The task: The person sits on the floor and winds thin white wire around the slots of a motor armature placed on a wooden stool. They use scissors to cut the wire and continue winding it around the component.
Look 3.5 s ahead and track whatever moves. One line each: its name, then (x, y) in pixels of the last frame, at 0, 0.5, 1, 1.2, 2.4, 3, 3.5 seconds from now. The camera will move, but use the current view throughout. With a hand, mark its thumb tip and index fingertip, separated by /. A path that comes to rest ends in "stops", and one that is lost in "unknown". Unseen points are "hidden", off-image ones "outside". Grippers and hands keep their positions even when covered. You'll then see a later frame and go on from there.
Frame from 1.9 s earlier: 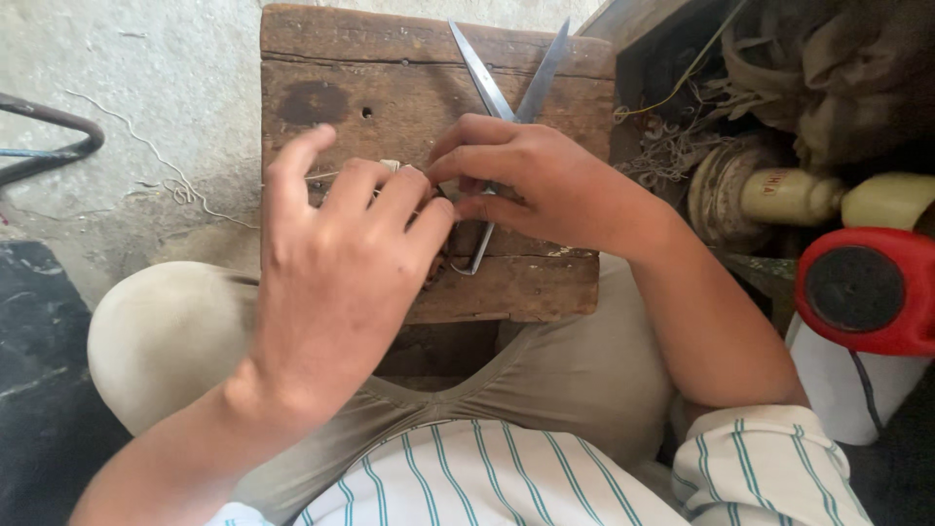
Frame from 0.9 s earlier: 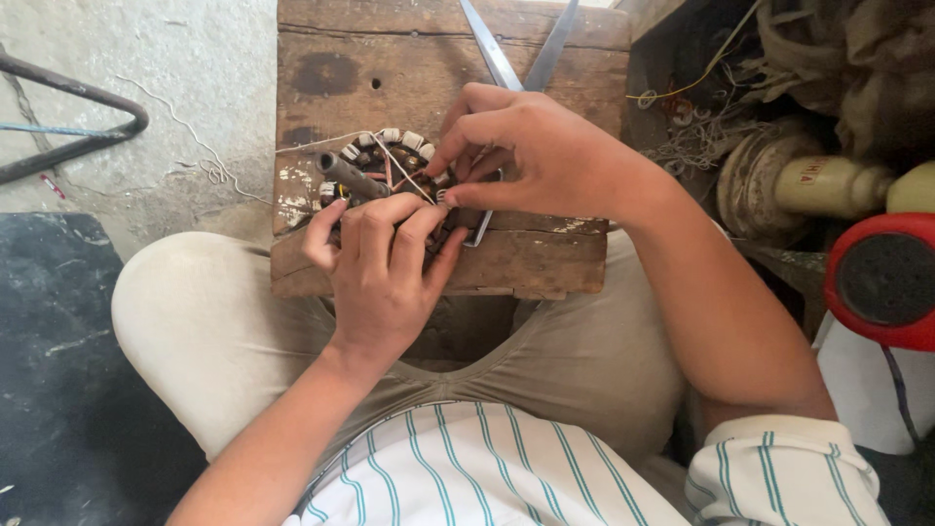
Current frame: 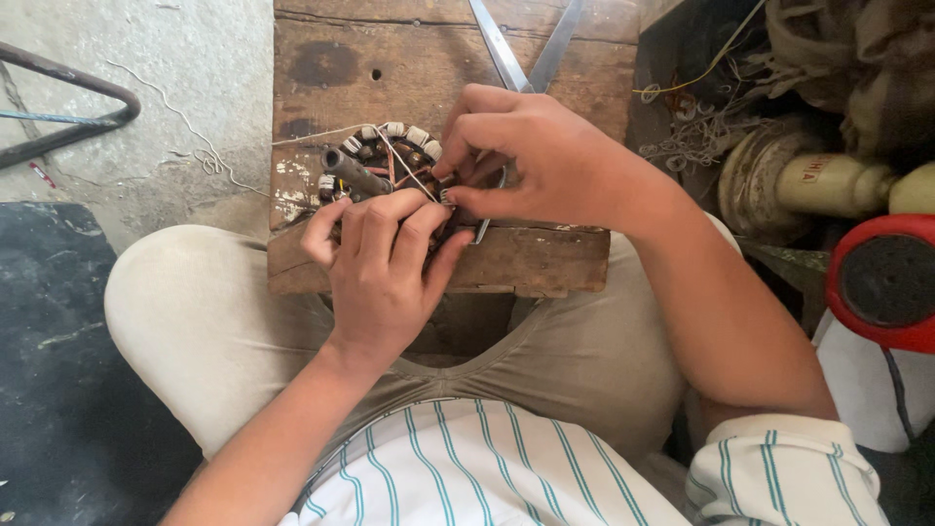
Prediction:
thin white winding thread: (409, 168) (399, 154) (369, 151) (373, 153) (404, 172) (422, 187) (558, 231)
left hand: (457, 224)/(442, 204) (442, 213)/(445, 206) (445, 204)/(424, 197) (436, 211)/(443, 182) (297, 27)/(397, 102) (470, 201)/(416, 159) (470, 146)/(443, 135)
right hand: (457, 197)/(450, 171) (465, 182)/(446, 160) (462, 180)/(443, 156) (468, 179)/(447, 156) (459, 203)/(454, 166) (490, 231)/(496, 219) (839, 275)/(638, 322)

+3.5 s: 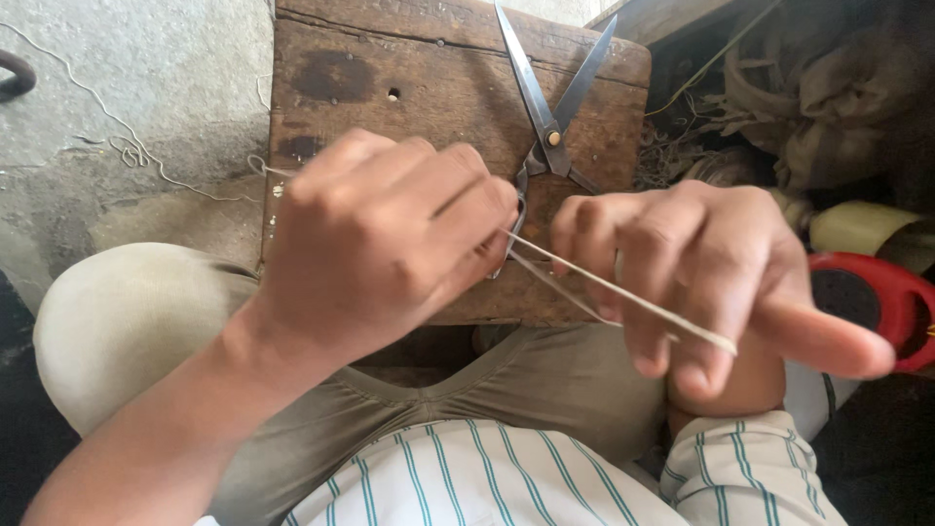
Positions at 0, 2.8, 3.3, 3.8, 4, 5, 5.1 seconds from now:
thin white winding thread: (614, 288) (529, 61) (431, 223) (442, 224) (443, 226) (479, 232) (491, 223)
left hand: (534, 202)/(509, 189) (446, 100)/(436, 43) unknown
right hand: (902, 360)/(705, 386) (686, 33)/outside (682, 28)/(694, 7) (497, 256)/(504, 235) (496, 244)/(509, 225) (498, 238)/(506, 213) (501, 230)/(516, 204)

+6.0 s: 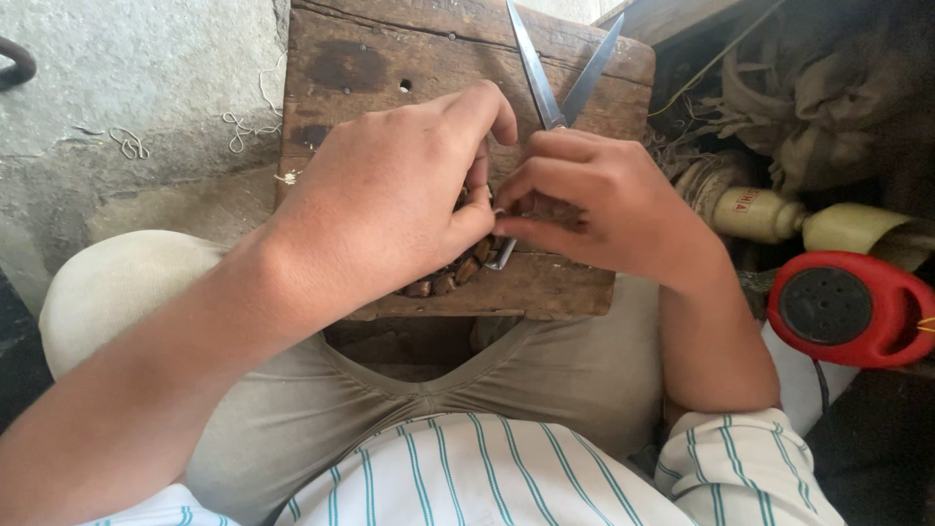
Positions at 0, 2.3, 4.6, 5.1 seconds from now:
round motor armature with copper coils: (427, 234) (421, 214) stops
thin white winding thread: (497, 212) (574, 77) (451, 27) (389, 47)
right hand: (502, 230)/(513, 200) (757, 95)/(700, 90) (647, 135)/(625, 147) (730, 47)/(704, 27)

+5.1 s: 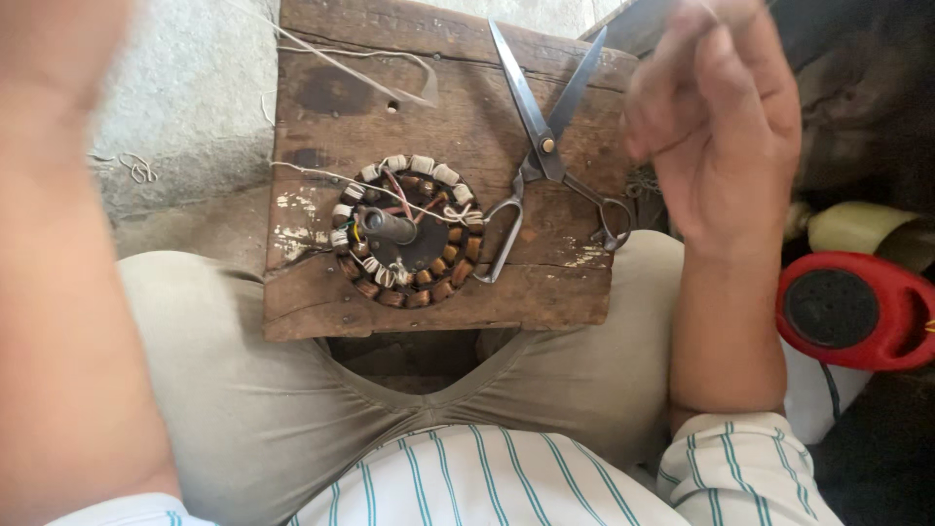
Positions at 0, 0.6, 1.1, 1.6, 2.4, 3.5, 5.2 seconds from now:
thin white winding thread: (365, 76) (463, 204) (470, 192) (493, 210) (492, 208) (481, 216) (483, 115)
left hand: outside/(247, 40) (448, 165)/(431, 161) (483, 197)/(481, 140) (473, 200)/(467, 182) (484, 230)/(462, 174) (484, 218)/(467, 176) unknown
right hand: (701, 59)/(675, 41) (492, 223)/(489, 193) (554, 149)/(568, 136) (512, 194)/(522, 180) (517, 199)/(533, 183) (505, 222)/(508, 214) (761, 147)/(556, 193)

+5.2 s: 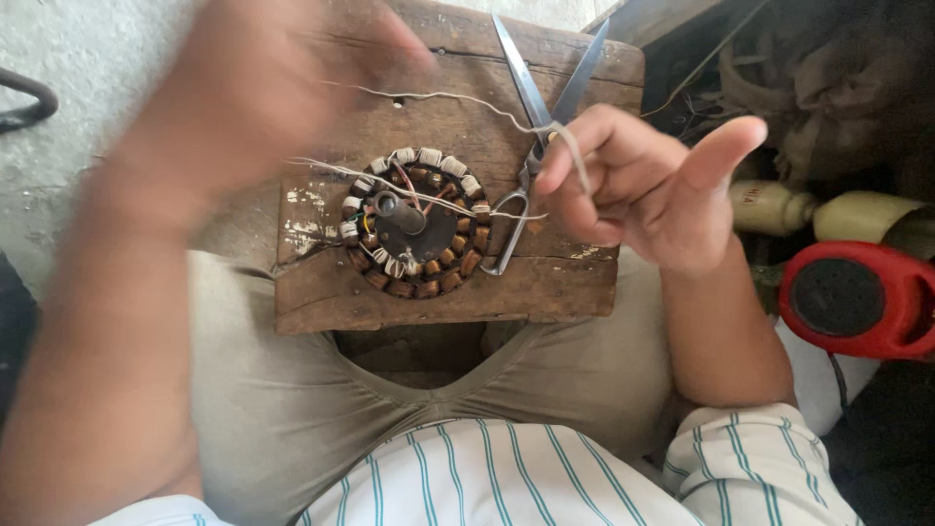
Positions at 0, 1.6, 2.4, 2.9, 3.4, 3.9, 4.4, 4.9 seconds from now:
round motor armature with copper coils: (416, 222) (416, 222) (429, 218) (427, 220) (432, 221) (425, 222) (437, 219) (416, 225)
thin white winding thread: (489, 107) (391, 77) (327, 177) (322, 176) (314, 175) (512, 213) (570, 177) (559, 138)
right hand: (767, 133)/(562, 184) (609, 52)/(632, 14) (521, 177)/(524, 152) (517, 184)/(521, 157) (504, 217)/(511, 181) (540, 197)/(543, 228) (845, 55)/(762, 141) (719, 44)/(667, 72)

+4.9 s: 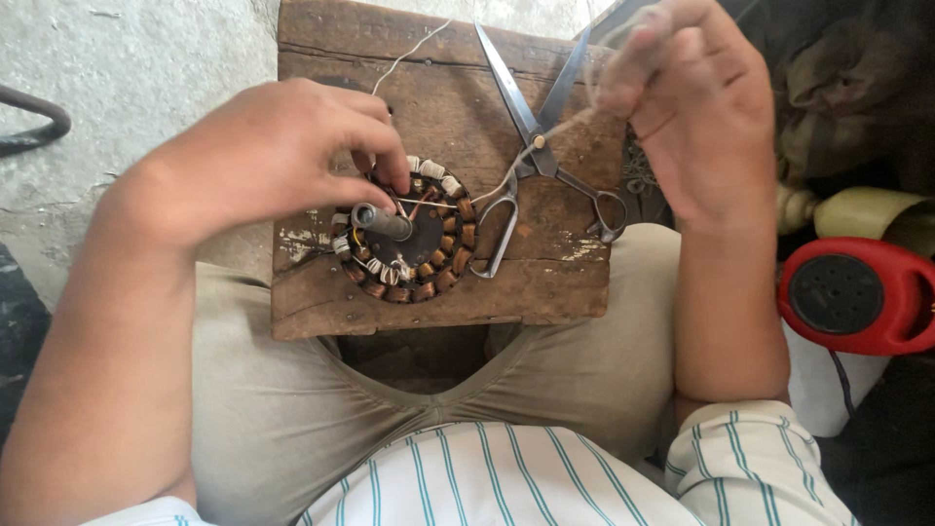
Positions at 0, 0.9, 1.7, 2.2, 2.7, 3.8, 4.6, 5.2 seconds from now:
thin white winding thread: (541, 142) (338, 86) (402, 36) (412, 100) (465, 96) (475, 104) (471, 141) (459, 134)
left hand: (387, 206)/(397, 182) outside outside outside (444, 100)/(446, 118) (441, 106)/(438, 109) (457, 166)/(476, 151) (442, 124)/(428, 142)
right hand: (691, 44)/(644, 74) (535, 109)/(555, 64) (575, 93)/(564, 152) (537, 134)/(487, 129) (499, 124)/(476, 153) (495, 150)/(440, 149) (521, 151)/(514, 122) (487, 162)/(464, 156)

